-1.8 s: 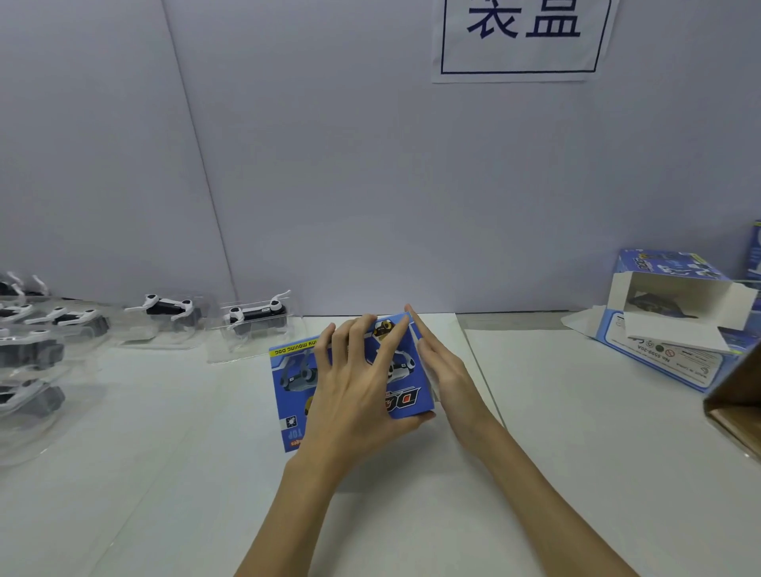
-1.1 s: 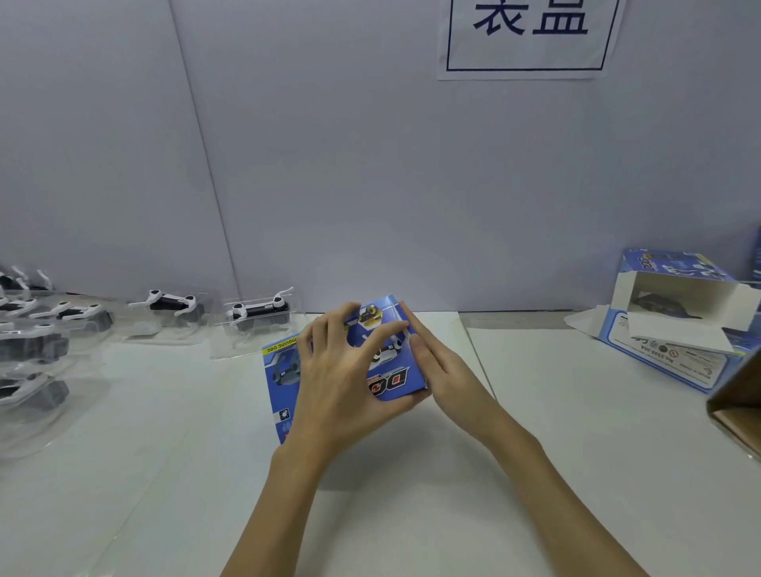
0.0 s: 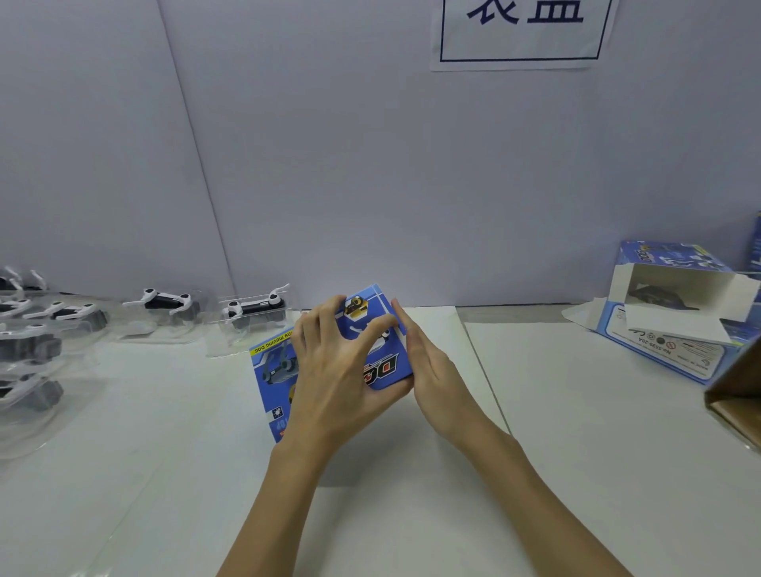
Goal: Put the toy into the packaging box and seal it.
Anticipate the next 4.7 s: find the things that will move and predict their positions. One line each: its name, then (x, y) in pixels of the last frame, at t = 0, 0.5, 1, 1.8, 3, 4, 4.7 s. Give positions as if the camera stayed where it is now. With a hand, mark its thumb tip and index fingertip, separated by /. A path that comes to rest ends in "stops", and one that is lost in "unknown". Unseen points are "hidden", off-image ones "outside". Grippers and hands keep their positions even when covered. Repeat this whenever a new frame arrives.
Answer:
blue DOG toy box: (333, 363) (329, 362) (328, 360) (328, 359) (335, 361) (384, 359) (395, 327)
left hand: (409, 371)/(389, 326) (409, 366)/(381, 321) (412, 354)/(380, 316) (393, 352)/(373, 311) (400, 352)/(388, 319) (406, 369)/(370, 347) (356, 326)/(334, 314)
right hand: (405, 330)/(388, 302) (395, 344)/(390, 304) (402, 339)/(389, 308) (390, 345)/(392, 312) (399, 349)/(398, 321) (451, 332)/(436, 330) (433, 316)/(458, 283)

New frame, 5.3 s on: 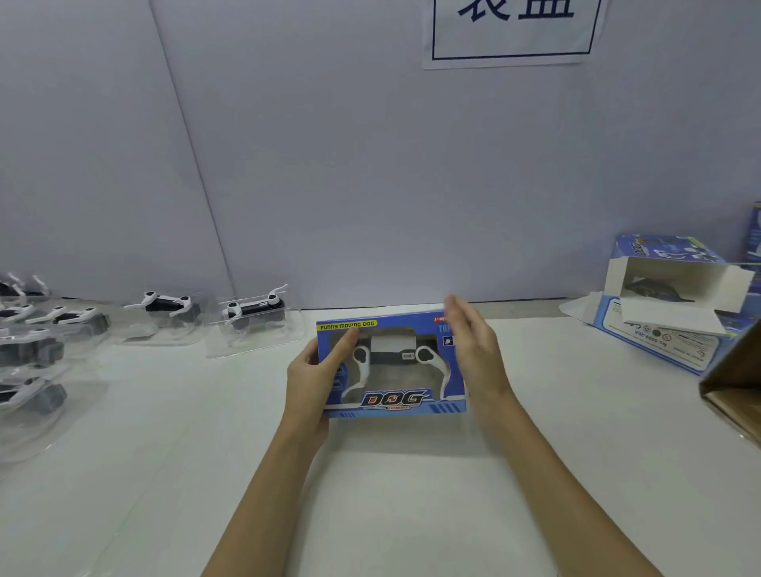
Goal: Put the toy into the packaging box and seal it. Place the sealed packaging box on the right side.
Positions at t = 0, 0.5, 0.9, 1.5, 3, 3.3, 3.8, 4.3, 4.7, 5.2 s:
blue DOG toy box: (391, 363) (365, 359) (361, 355) (367, 355) (388, 336) (412, 332) outside outside outside hidden
blue DOG toy box: (673, 276) (673, 276) (673, 276) (673, 276) (673, 276) (673, 276) (673, 276) (673, 276) (573, 274) (430, 302)
left hand: (356, 334)/(354, 336) (321, 336)/(345, 341) (321, 330)/(346, 336) (329, 331)/(348, 336) (343, 332)/(345, 327) (321, 330)/(346, 327) (319, 334)/(357, 348) (324, 336)/(363, 353) (351, 354)/(359, 344) (414, 380)/(361, 310)
right hand: (447, 302)/(438, 303) (398, 326)/(423, 288) (395, 322)/(417, 288) (414, 313)/(426, 294) (432, 329)/(445, 319) (462, 313)/(457, 324) (571, 311)/(569, 296) (601, 356)/(589, 325) (495, 323)/(489, 303) (470, 293)/(472, 268)

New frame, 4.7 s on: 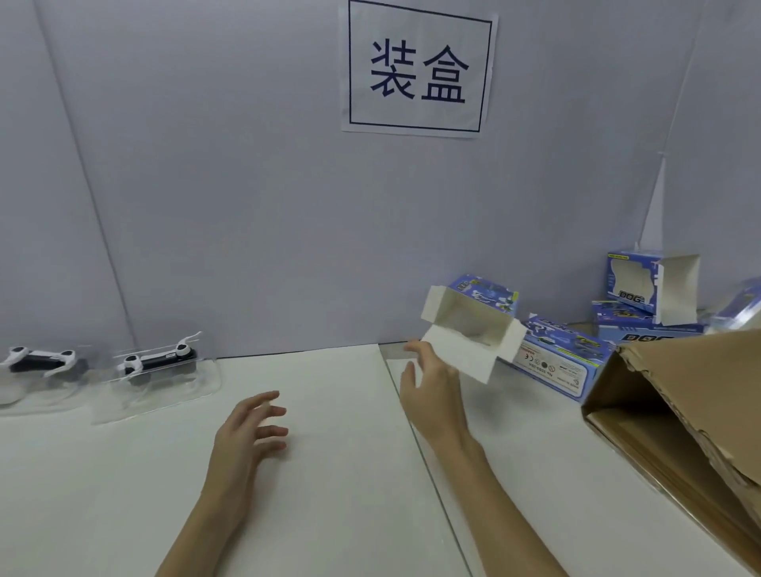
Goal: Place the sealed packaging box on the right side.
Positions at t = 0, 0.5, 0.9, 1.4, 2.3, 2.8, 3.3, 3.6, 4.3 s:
blue DOG toy box: (474, 319) (343, 355) (318, 371) (336, 405) (318, 412) (334, 396) (329, 416) (319, 430) (319, 428)
left hand: (269, 407)/(279, 396) (335, 431)/(280, 361) (335, 410)/(282, 348) (308, 404)/(272, 347) (308, 388)/(270, 351) (303, 383)/(270, 343) (348, 422)/(287, 342) (306, 384)/(292, 361) (315, 391)/(295, 359)
right hand: (413, 366)/(407, 347) (383, 343)/(384, 320) (416, 332)/(438, 297) (352, 353)/(374, 305) (343, 355)/(373, 313) (330, 359)/(373, 333) (371, 348)/(369, 337) (360, 352)/(362, 358) (387, 337)/(364, 354)

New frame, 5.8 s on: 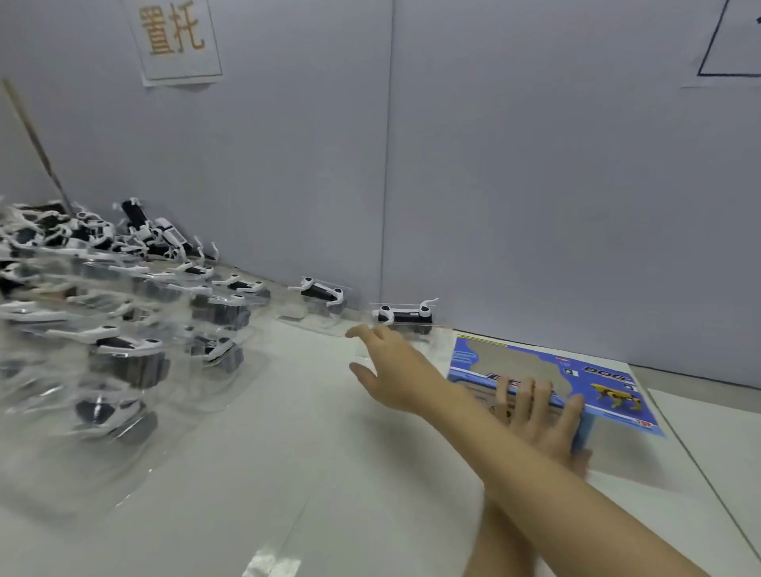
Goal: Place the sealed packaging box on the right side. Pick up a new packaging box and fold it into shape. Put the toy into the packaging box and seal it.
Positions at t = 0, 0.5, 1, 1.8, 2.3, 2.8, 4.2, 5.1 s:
blue DOG toy box: hidden hidden (525, 388) (493, 374) (506, 386) (509, 383) (536, 423) (671, 436)
toy robot dog in clear tray: (220, 309) (226, 309) (506, 290) (616, 427) (590, 461) (612, 430) (499, 390) (601, 381)
right hand: (353, 362)/(348, 330) (213, 318)/(236, 303) (520, 318)/(540, 303) (682, 424)/(683, 453) (645, 473)/(653, 445) (667, 441)/(671, 425) (631, 447)/(620, 410) (747, 381)/(744, 370)

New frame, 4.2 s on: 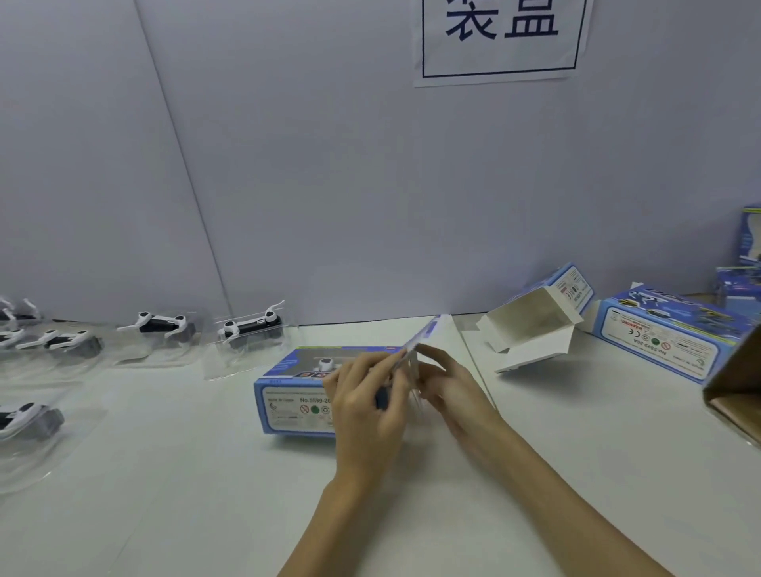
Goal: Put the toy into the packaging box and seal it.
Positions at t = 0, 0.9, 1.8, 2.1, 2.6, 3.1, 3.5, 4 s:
blue DOG toy box: (333, 390) (405, 369) (402, 396) (404, 392) (401, 390) (351, 368) (370, 376) (366, 383)
toy robot dog in clear tray: (339, 369) (399, 338) (396, 340) (398, 340) hidden hidden hidden hidden
left hand: (399, 367)/(403, 353) (409, 362)/(365, 317) (376, 331)/(377, 335) (377, 332)/(349, 319) (364, 342)/(361, 318) (423, 381)/(355, 305) (451, 414)/(405, 319) (444, 404)/(391, 320)
right hand: (413, 384)/(405, 357) (446, 312)/(452, 303) (429, 317)/(444, 273) (444, 308)/(430, 303) (426, 332)/(428, 317) (421, 335)/(417, 341) (433, 325)/(427, 296) (429, 337)/(420, 301)

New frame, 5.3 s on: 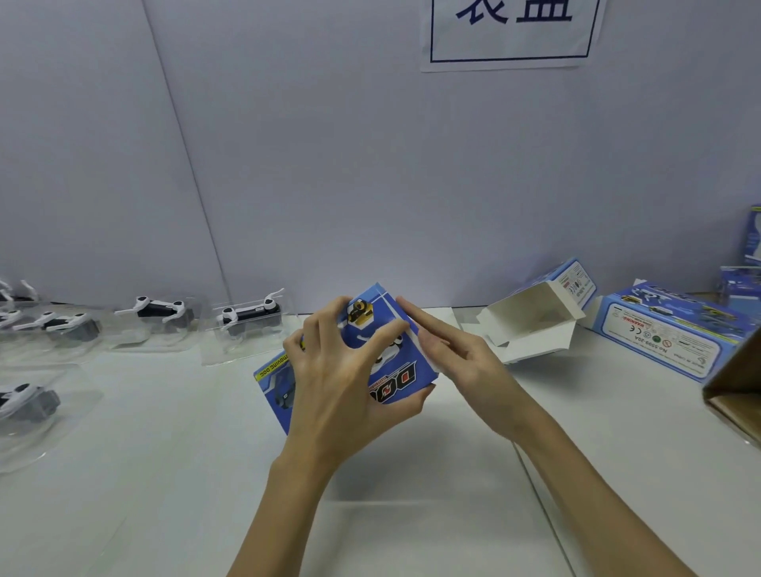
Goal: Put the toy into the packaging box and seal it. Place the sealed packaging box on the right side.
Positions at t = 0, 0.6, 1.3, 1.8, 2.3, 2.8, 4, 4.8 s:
blue DOG toy box: (347, 365) (342, 361) (400, 373) (369, 347) (386, 354) (528, 235) hidden hidden
toy robot dog in clear tray: hidden hidden hidden (363, 369) (389, 349) (529, 231) hidden hidden
blue DOG toy box: (537, 312) (537, 312) (537, 312) (537, 312) (537, 312) (537, 312) (423, 344) (409, 368)
left hand: (429, 382)/(399, 322) (419, 370)/(387, 314) (404, 406)/(375, 329) (301, 316)/(313, 335) (360, 341)/(352, 329) (326, 339)/(359, 353) (424, 364)/(364, 301) (397, 349)/(363, 312)
right hand: (420, 329)/(401, 297) (395, 350)/(395, 295) (456, 324)/(436, 327) (398, 359)/(428, 290) (440, 319)/(430, 327) (577, 260)/(571, 279) (552, 256)/(519, 266) (413, 330)/(444, 273)

